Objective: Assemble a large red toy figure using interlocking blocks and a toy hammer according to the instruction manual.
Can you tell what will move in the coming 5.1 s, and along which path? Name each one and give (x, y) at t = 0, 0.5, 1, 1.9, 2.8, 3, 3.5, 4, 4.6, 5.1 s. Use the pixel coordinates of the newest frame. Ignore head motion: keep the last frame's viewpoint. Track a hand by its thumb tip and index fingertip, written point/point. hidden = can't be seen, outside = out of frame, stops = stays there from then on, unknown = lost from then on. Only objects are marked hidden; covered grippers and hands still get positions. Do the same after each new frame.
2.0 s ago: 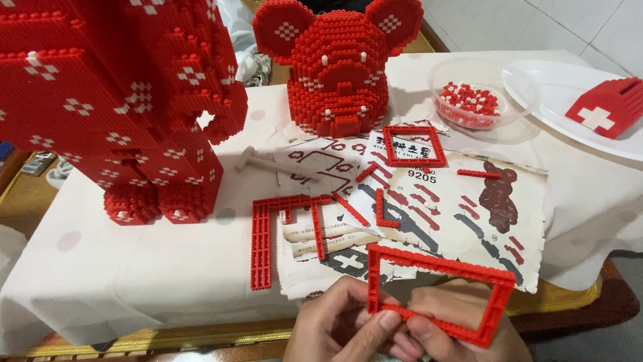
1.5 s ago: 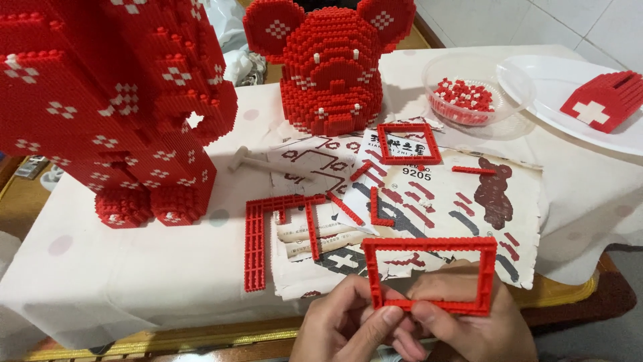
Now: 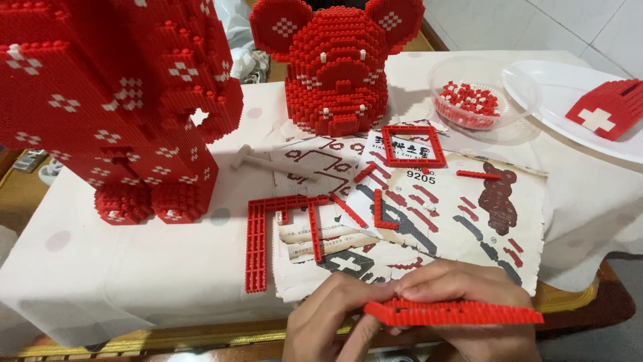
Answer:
red rectangular block frame: (452, 313) (454, 311) (446, 301) (507, 206) (467, 312) (459, 319) (470, 324) (444, 307) (488, 219) (393, 197)
tiny red brick: hidden hidden hidden hidden hidden hidden hidden hidden (389, 293) (286, 277)
left hand: (385, 307)/(392, 289) (388, 307)/(394, 291) (380, 300)/(382, 286) (321, 185)/(340, 173) (415, 317)/(427, 299) (405, 316)/(419, 298) (410, 320)/(412, 307) (392, 309)/(404, 294) (391, 298)/(386, 297) (295, 282)/(298, 268)
right hand: (417, 322)/(410, 301) (413, 320)/(409, 302) (407, 319)/(393, 311) (461, 241)/(468, 229) (460, 328)/(444, 306) (490, 324)/(449, 302) (498, 326)/(455, 314) (454, 321)/(433, 292) (454, 255)/(468, 248) (453, 212)/(451, 159)

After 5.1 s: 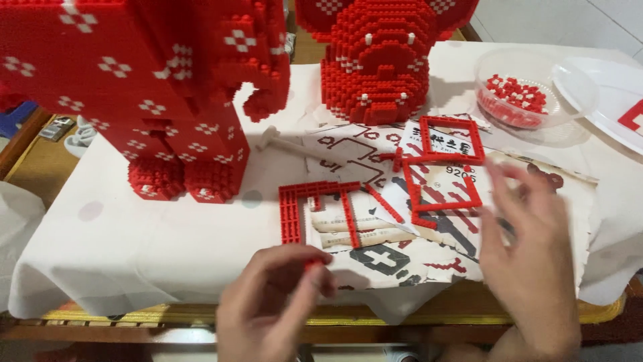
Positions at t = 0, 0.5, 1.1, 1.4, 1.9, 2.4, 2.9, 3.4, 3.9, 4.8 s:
tiny red brick: (312, 265) (314, 263) (317, 259) (327, 267) (352, 268) (364, 300) (330, 317) (339, 285) (371, 298) (370, 295)
straight red block strip: (386, 204) (384, 214) (398, 260) (390, 277) (385, 292) (397, 326) (385, 352) (414, 355) (392, 301) (379, 299)
left hand: (321, 272)/(324, 258) (280, 262)/(287, 248) (317, 272)/(320, 245) (321, 273)/(333, 261) (346, 273)/(361, 261) (359, 307)/(375, 288) (330, 325)/(342, 310) (331, 288)/(343, 278) (364, 301)/(370, 290) (362, 300)/(369, 293)
right hand: (483, 213)/(487, 158) (386, 220)/(399, 203) (431, 255)/(405, 232) (425, 264)/(390, 243) (409, 269)/(369, 254) (401, 343)/(385, 309) (407, 348)/(379, 345) (393, 347)/(387, 343) (391, 297)/(383, 299) (389, 294)/(382, 293)

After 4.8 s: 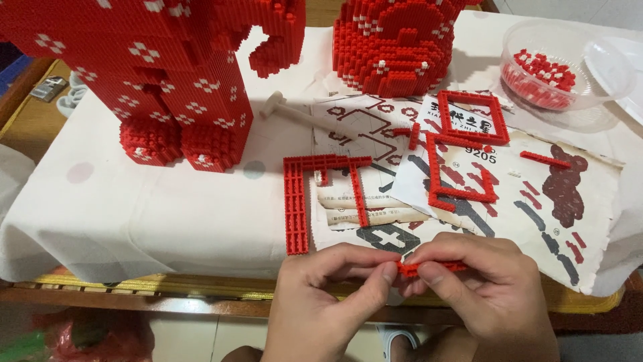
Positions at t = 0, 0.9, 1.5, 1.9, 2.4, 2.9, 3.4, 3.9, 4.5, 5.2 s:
straight red block strip: (434, 267) (439, 266) (431, 277) (427, 281) (517, 207) (516, 191) (511, 201) (511, 218) (443, 222) (437, 265)
F-shaped red block assembly: (316, 183) (316, 183) (316, 183) (316, 183) (333, 171) (347, 172) (424, 204) (415, 172) (407, 188) (409, 237)
left hand: (394, 271)/(398, 265) (396, 268)/(408, 260) (411, 279)/(406, 272) (396, 289)/(393, 241) (339, 166)/(317, 153) (349, 174)/(334, 162) (359, 198)/(356, 138) (376, 211)/(361, 145) (380, 226)/(352, 163) (374, 242)/(366, 188)
right hand: (420, 268)/(409, 267) (421, 266)/(413, 263) (427, 280)/(420, 267) (430, 291)/(425, 270) (506, 211)/(502, 186) (527, 213)/(506, 189) (524, 223)/(508, 200) (519, 230)/(514, 215) (448, 239)/(444, 205) (414, 272)/(395, 244)

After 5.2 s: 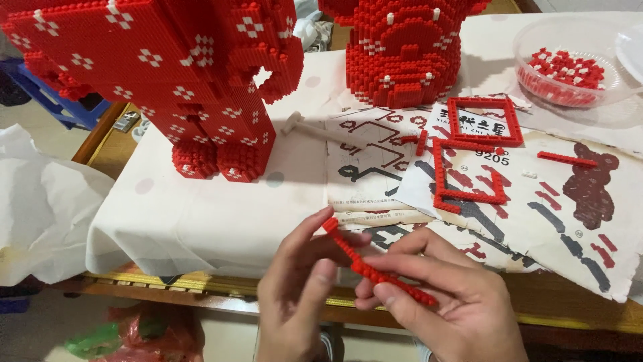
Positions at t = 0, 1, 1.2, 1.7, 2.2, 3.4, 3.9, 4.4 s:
straight red block strip: (402, 287) (391, 343) (444, 330) (412, 291) hidden hidden hidden hidden
F-shaped red block assembly: (357, 259) (356, 263) (361, 242) (377, 233) (387, 235) stops
left hand: (328, 263)/(330, 212) (344, 299)/(307, 296) (356, 312)/(324, 289) (348, 271)/(364, 238) (357, 283)/(372, 253) (360, 292)/(359, 271) stops
right hand: (379, 293)/(363, 264) (403, 347)/(405, 340) (439, 344)/(430, 317) (420, 300)/(417, 279) (397, 304)/(390, 294) (410, 318)/(398, 307) (411, 318)/(396, 308) (405, 314)/(394, 306)

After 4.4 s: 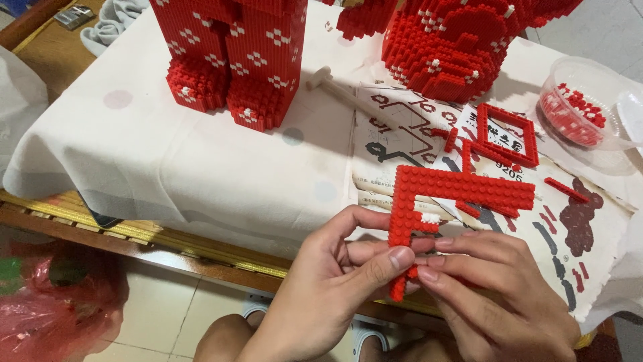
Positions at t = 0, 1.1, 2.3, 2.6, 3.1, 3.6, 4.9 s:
F-shaped red block assembly: (432, 207) (431, 208) (482, 240) (501, 276) (516, 300) (524, 305) (551, 323)
left hand: (402, 256)/(395, 237) (405, 258)/(394, 239) (416, 280)/(417, 230) (434, 291)/(426, 243) (432, 297)/(418, 258) (421, 306)/(421, 268) (452, 298)/(460, 262)
right hand: (425, 286)/(423, 277) (427, 286)/(419, 275) (481, 287)/(485, 260) (470, 283)/(483, 284) (496, 308)/(498, 281) (482, 311)/(483, 267) (502, 306)/(468, 275)

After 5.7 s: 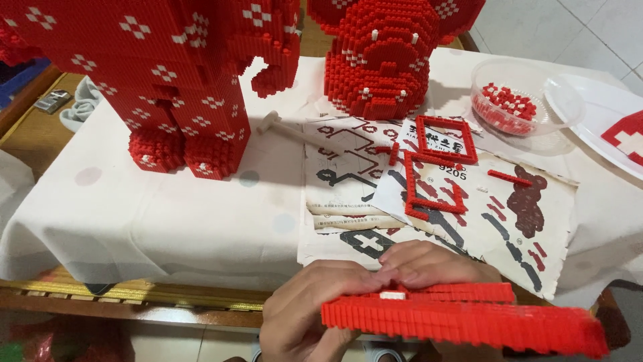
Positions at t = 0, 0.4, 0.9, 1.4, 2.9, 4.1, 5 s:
F-shaped red block assembly: (452, 317) (415, 275) (245, 206) (271, 218) (320, 177) (335, 173) (335, 175)
white toy hammer: (298, 136) (298, 136) (310, 141) (374, 176) (356, 209) (338, 221) (399, 198)
left hand: (361, 310)/(376, 279) (363, 291)/(360, 283) (238, 232)/(199, 185) (270, 231)/(270, 211) (307, 170)/(318, 152) (318, 163)/(325, 149) (320, 165)/(325, 146)
right hand: (437, 308)/(407, 283) (377, 317)/(386, 267) (347, 158)/(355, 176) (423, 189)/(418, 205) (376, 245)/(367, 244) (357, 251)/(361, 261) (403, 246)/(391, 247)

